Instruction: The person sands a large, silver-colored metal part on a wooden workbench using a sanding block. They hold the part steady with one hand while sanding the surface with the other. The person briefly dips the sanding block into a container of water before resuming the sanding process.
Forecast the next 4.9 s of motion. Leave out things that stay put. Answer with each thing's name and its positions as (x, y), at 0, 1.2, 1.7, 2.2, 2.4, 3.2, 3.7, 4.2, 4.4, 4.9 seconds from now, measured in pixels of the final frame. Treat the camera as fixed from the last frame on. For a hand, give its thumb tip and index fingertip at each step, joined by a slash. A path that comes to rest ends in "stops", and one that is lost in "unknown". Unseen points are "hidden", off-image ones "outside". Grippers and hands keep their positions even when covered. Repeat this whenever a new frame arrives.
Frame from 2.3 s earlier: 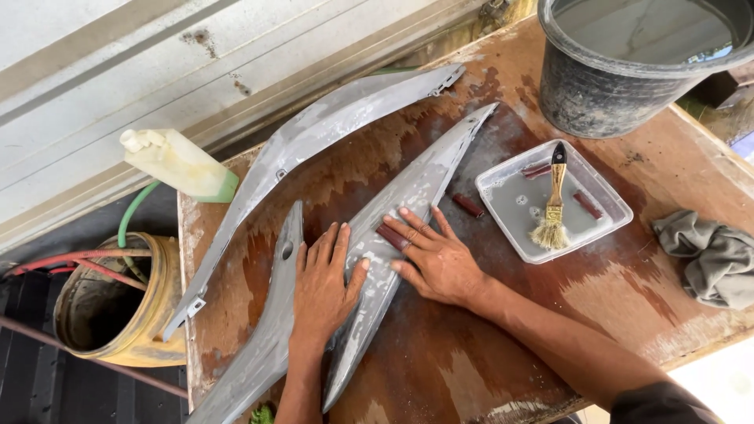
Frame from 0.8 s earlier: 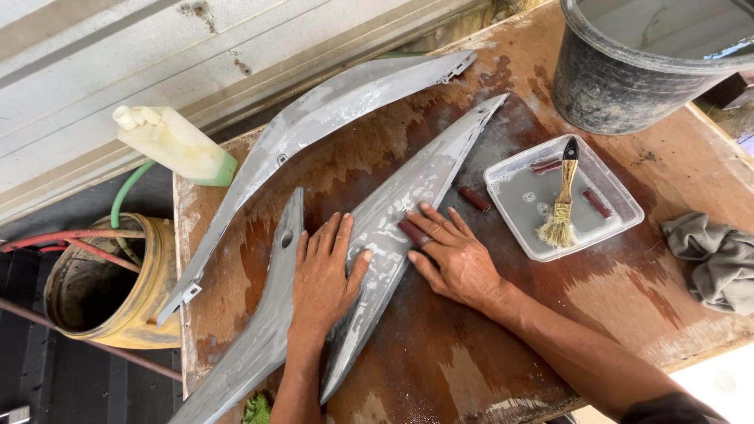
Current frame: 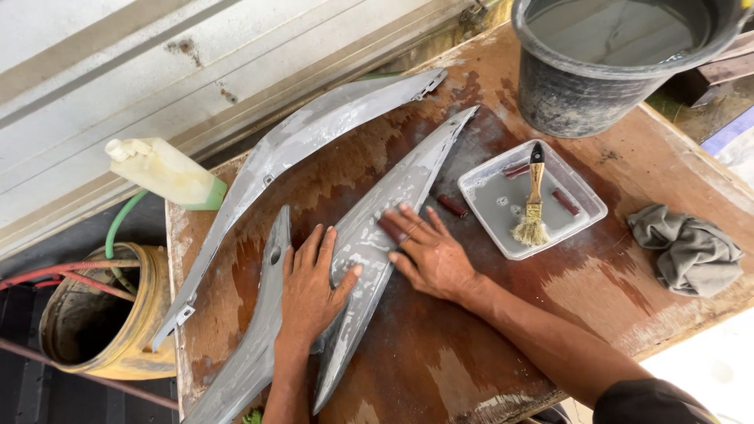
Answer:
dark red sanding block: (394, 228) (413, 211) (511, 179) (496, 171) (425, 192) (399, 203) (419, 178) (396, 205) (420, 179) (422, 183)
large silver forked fairing panel: (309, 294) (304, 311) (296, 316) (296, 316) (296, 316) (300, 321) stops
left hand: (358, 268)/(331, 231) (403, 265)/(375, 226) (505, 218)/(499, 186) (470, 211)/(454, 186) (385, 222)/(358, 199) (367, 253)/(342, 229) (366, 254)/(341, 230) (371, 252)/(343, 229) stops
right hand: (391, 256)/(384, 226) (412, 239)/(418, 227) (518, 215)/(508, 182) (493, 187)/(491, 173) (424, 216)/(417, 200) (393, 221)/(400, 217) (414, 193)/(415, 180) (395, 228)/(392, 211) (413, 194)/(417, 183) (416, 201)/(416, 185)

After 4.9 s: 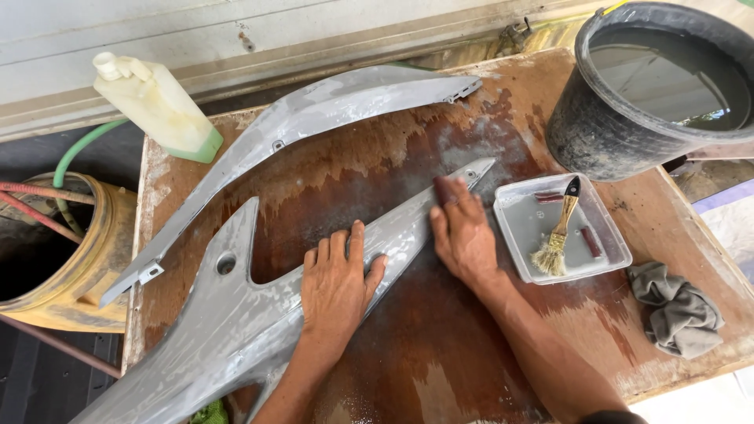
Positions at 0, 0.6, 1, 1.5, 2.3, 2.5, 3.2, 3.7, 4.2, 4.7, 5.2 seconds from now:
dark red sanding block: (445, 192) (437, 187) (457, 167) (480, 155) (471, 170) (479, 165) (458, 184) (435, 194) (433, 196) (437, 191) (445, 187)
left hand: (384, 259)/(357, 225) (385, 257)/(357, 226) (385, 259)/(357, 228) (384, 260)/(355, 229) (372, 254)/(345, 224) (371, 253)/(344, 225) (370, 252)/(344, 226) stops
right hand: (436, 210)/(438, 193) (436, 202)/(439, 202) (469, 186)/(470, 189) (489, 173)/(489, 176) (479, 190)/(476, 192) (482, 184)/(479, 186) (460, 215)/(457, 204) (433, 217)/(435, 215) (425, 213)/(432, 217) (429, 206)/(431, 207) (438, 202)/(441, 198)

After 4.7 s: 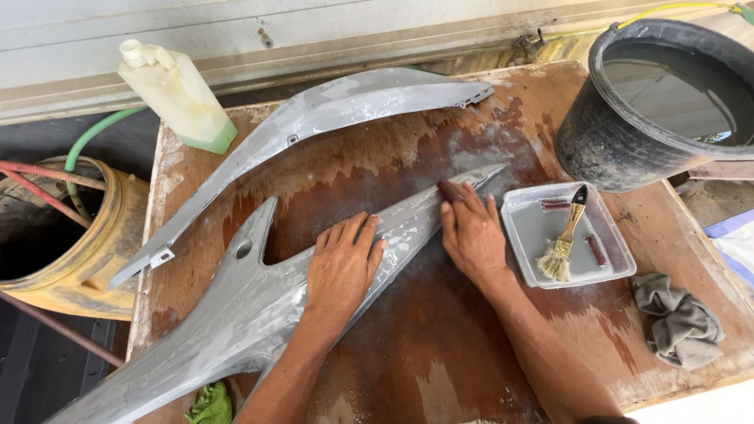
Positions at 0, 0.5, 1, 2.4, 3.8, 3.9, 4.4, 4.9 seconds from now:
dark red sanding block: (451, 192) (459, 189) (458, 194) (427, 230) (382, 253) (389, 246) (398, 232) (399, 216)
large silver forked fairing panel: (282, 300) (283, 299) (284, 298) (285, 300) (311, 281) stops
left hand: (382, 243)/(374, 219) (384, 242)/(376, 218) (384, 240)/(378, 217) (369, 250)/(370, 226) (336, 236)/(334, 222) stops
right hand: (444, 205)/(444, 208) (451, 203)/(453, 199) (446, 209)/(452, 200) (421, 254)/(419, 225) (378, 280)/(371, 245) (387, 270)/(378, 239) (392, 254)/(391, 234) (393, 234)/(394, 213)

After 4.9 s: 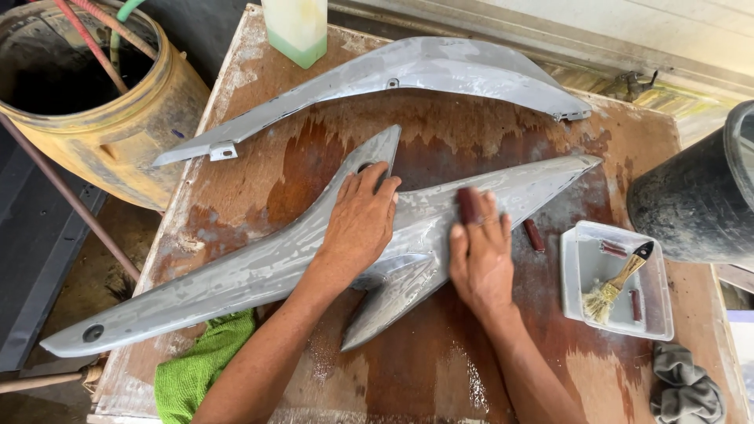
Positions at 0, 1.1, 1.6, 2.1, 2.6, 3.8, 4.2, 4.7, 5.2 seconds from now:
dark red sanding block: (469, 206) (487, 186) (513, 176) (512, 177) (501, 185) (440, 218) (441, 220) (454, 227) (461, 243)
large silver forked fairing panel: (358, 236) (361, 235) (363, 236) (366, 236) (367, 237) (366, 237) (365, 237) (367, 238) (374, 242)
left hand: (392, 198)/(396, 182) (402, 203)/(398, 183) (421, 232)/(424, 195) (420, 223)/(424, 196) (421, 224)/(424, 195) (415, 215)/(421, 196) (416, 216)/(422, 196) (417, 216)/(423, 195) (425, 228)/(427, 195)
right hand: (458, 223)/(461, 201) (475, 198)/(473, 192) (503, 189)/(502, 173) (501, 190)/(499, 175) (491, 200)/(491, 182) (431, 239)/(430, 218) (429, 246)/(431, 215) (439, 253)/(443, 216) (441, 272)/(447, 232)

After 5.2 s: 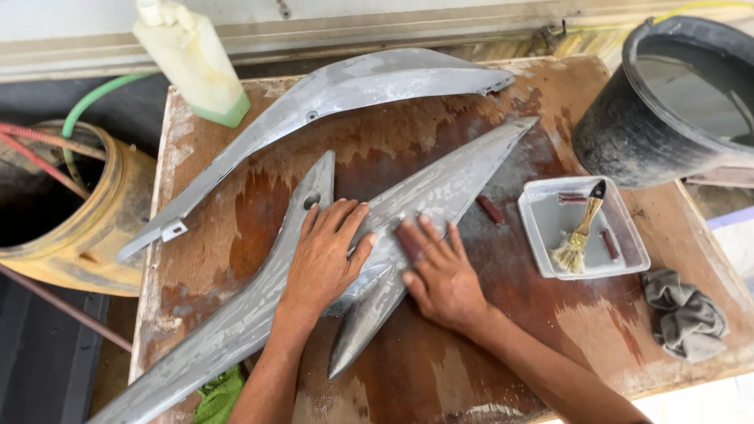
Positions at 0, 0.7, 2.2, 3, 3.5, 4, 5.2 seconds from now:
dark red sanding block: (411, 240) (441, 217) (402, 242) (389, 236) (373, 246) (349, 268) (386, 218)
large silver forked fairing panel: (329, 266) (329, 261) (341, 255) (329, 254) (322, 259) stops
left hand: (371, 238)/(365, 207) (385, 236)/(383, 202) (349, 208)/(363, 190) (339, 199)/(354, 188) (323, 197)/(341, 187) (317, 198)/(337, 188) (317, 199)/(337, 189)
right hand: (401, 274)/(397, 234) (435, 241)/(433, 209) (398, 275)/(391, 237) (385, 266)/(377, 230) (367, 277)/(365, 239) (346, 301)/(339, 259) (378, 249)/(380, 215)

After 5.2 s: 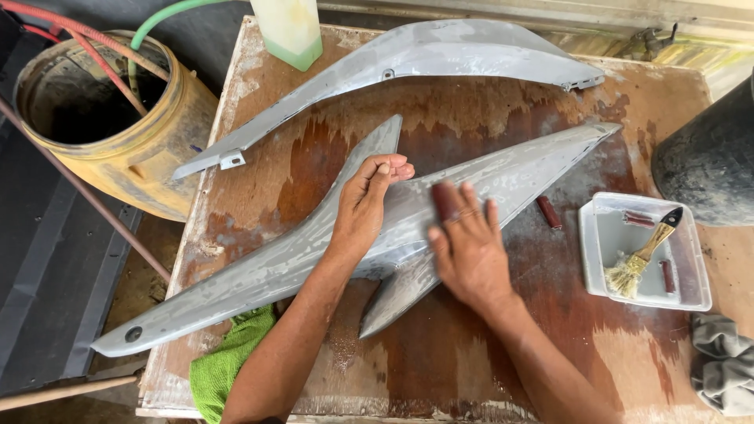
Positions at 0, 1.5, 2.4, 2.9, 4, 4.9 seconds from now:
dark red sanding block: (445, 201) (530, 173) (613, 212) (623, 233) (682, 247) outside
large silver forked fairing panel: (368, 228) (366, 227) (345, 211) stops
clear plastic tub with paintbrush inside: (643, 252) (643, 252) (643, 252) (643, 252) (630, 239) outside
left hand: (383, 167)/(404, 162) (445, 219)/(442, 177) (581, 250)/(601, 218) (577, 242)/(582, 222) (581, 235)/(551, 201) outside
right hand: (431, 231)/(438, 197) (516, 195)/(524, 163) (586, 228)/(597, 221) (616, 246)/(617, 254) (658, 251)/(667, 261) outside

